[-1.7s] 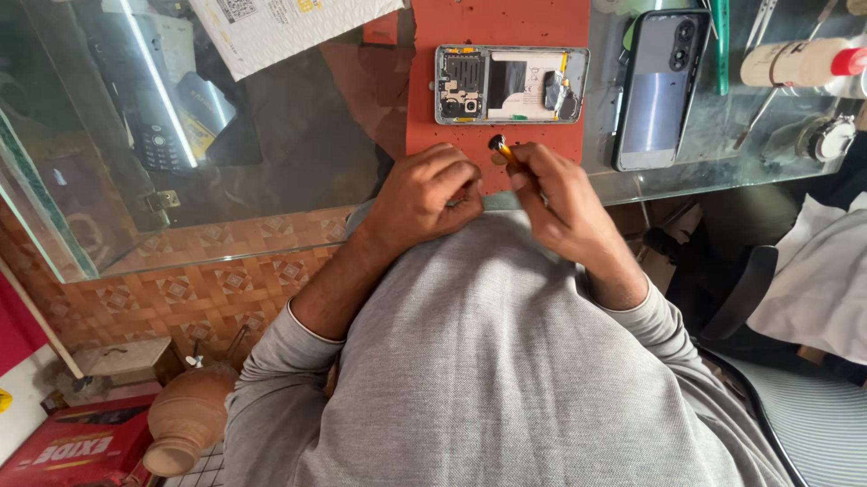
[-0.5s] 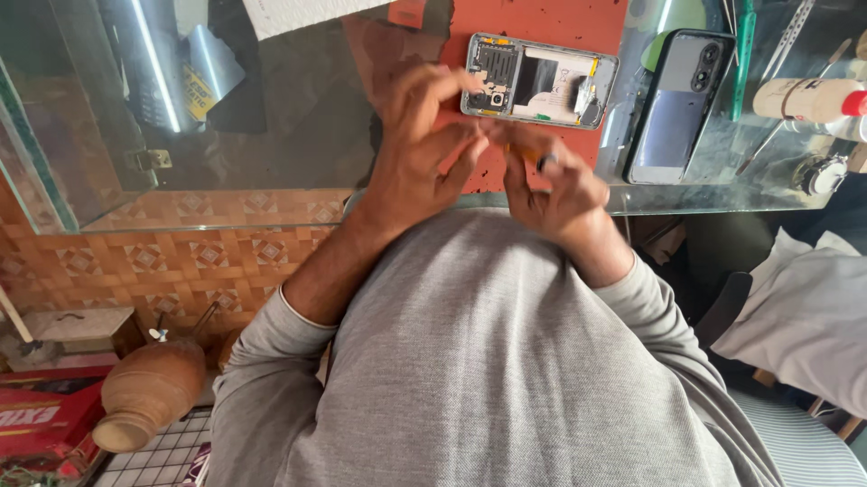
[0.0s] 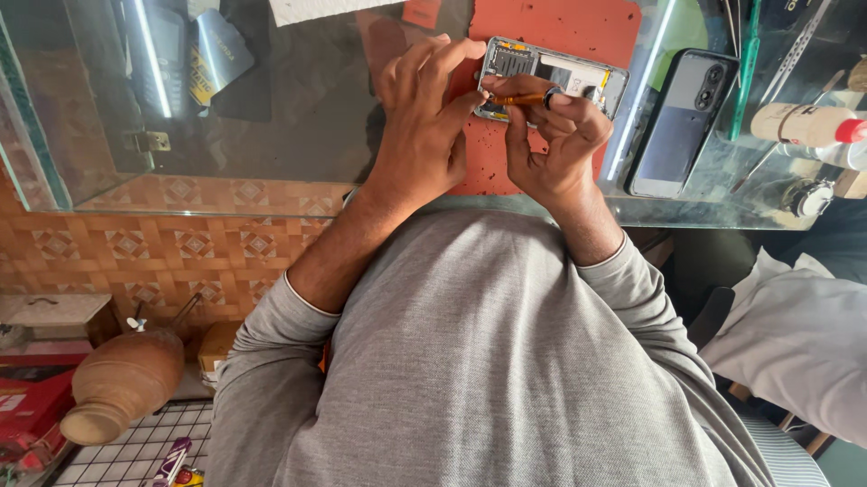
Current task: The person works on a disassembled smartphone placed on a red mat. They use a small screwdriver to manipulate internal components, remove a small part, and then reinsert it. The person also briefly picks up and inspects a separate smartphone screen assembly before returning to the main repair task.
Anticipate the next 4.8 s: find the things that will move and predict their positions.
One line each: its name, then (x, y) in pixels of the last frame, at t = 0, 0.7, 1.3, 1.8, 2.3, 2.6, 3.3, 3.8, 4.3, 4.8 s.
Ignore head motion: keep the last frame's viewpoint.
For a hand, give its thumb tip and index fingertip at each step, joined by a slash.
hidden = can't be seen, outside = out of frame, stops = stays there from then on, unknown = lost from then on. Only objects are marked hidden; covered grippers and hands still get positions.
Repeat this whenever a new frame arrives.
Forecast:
orange precision screwdriver: (522, 99) (508, 98) (499, 98) (501, 109) (506, 93) (723, 135) (669, 129) (569, 184) (673, 205) (623, 210)
left hand: (457, 124)/(479, 95) (493, 122)/(479, 29) (492, 113)/(464, 25) (505, 117)/(492, 30) (510, 116)/(499, 27) (527, 124)/(509, 36) (542, 145)/(543, 118) (533, 186)/(554, 176) (553, 171)/(560, 169) (553, 181)/(551, 149)
right hand: (512, 106)/(551, 98) (469, 107)/(532, 90) (481, 109)/(520, 102) (481, 113)/(518, 100) (484, 110)/(526, 93) (708, 129)/(736, 117) (663, 144)/(678, 140) (549, 185)/(550, 190) (647, 196)/(704, 206) (592, 202)/(667, 234)

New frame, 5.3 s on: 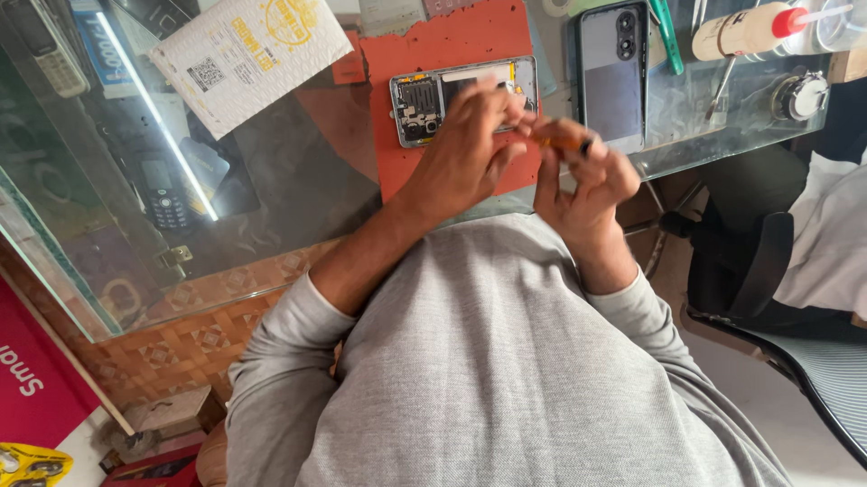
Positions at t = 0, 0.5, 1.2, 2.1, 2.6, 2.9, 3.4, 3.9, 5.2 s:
orange precision screwdriver: (558, 141) (551, 125) (549, 120) (552, 118) (548, 126) (549, 130) (668, 90) (650, 62) (591, 36)
disassembled smartphone: (458, 100) (459, 98) (463, 97) (472, 92) (482, 95) (489, 104) (490, 95) (478, 109) (474, 128)
black phone case with teal back panel: (611, 77) (611, 77) (611, 77) (611, 77) (611, 77) (611, 77) (618, 83) (590, 60) (490, 54)
left hand: (520, 146)/(510, 110) (500, 130)/(519, 104) (508, 114)/(498, 113) (512, 119)/(507, 106) (516, 122)/(510, 110) (519, 129)/(514, 113) (514, 119)/(512, 109) (507, 121)/(503, 89) (449, 71)/(428, 11)
right hand: (544, 149)/(586, 152) (542, 133)/(583, 127) (527, 123)/(575, 116) (518, 125)/(567, 112) (523, 129)/(559, 121) (526, 135)/(561, 129) (603, 129)/(674, 90) (605, 83)/(637, 73) (569, 60)/(565, 53)

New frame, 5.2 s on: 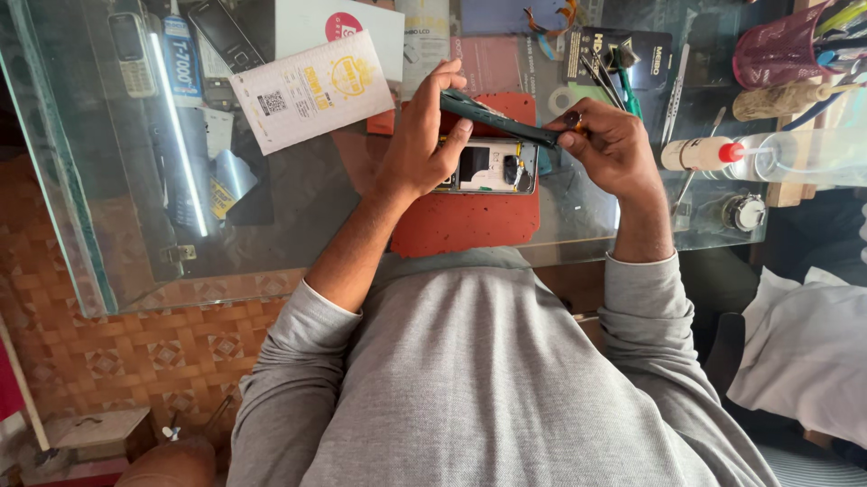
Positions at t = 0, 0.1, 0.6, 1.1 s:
orange precision screwdriver: (576, 122) (574, 123) (557, 135) (553, 135)
left hand: (466, 125)/(458, 79) (473, 127)/(457, 83) (486, 138)/(451, 87) (468, 123)/(449, 80)

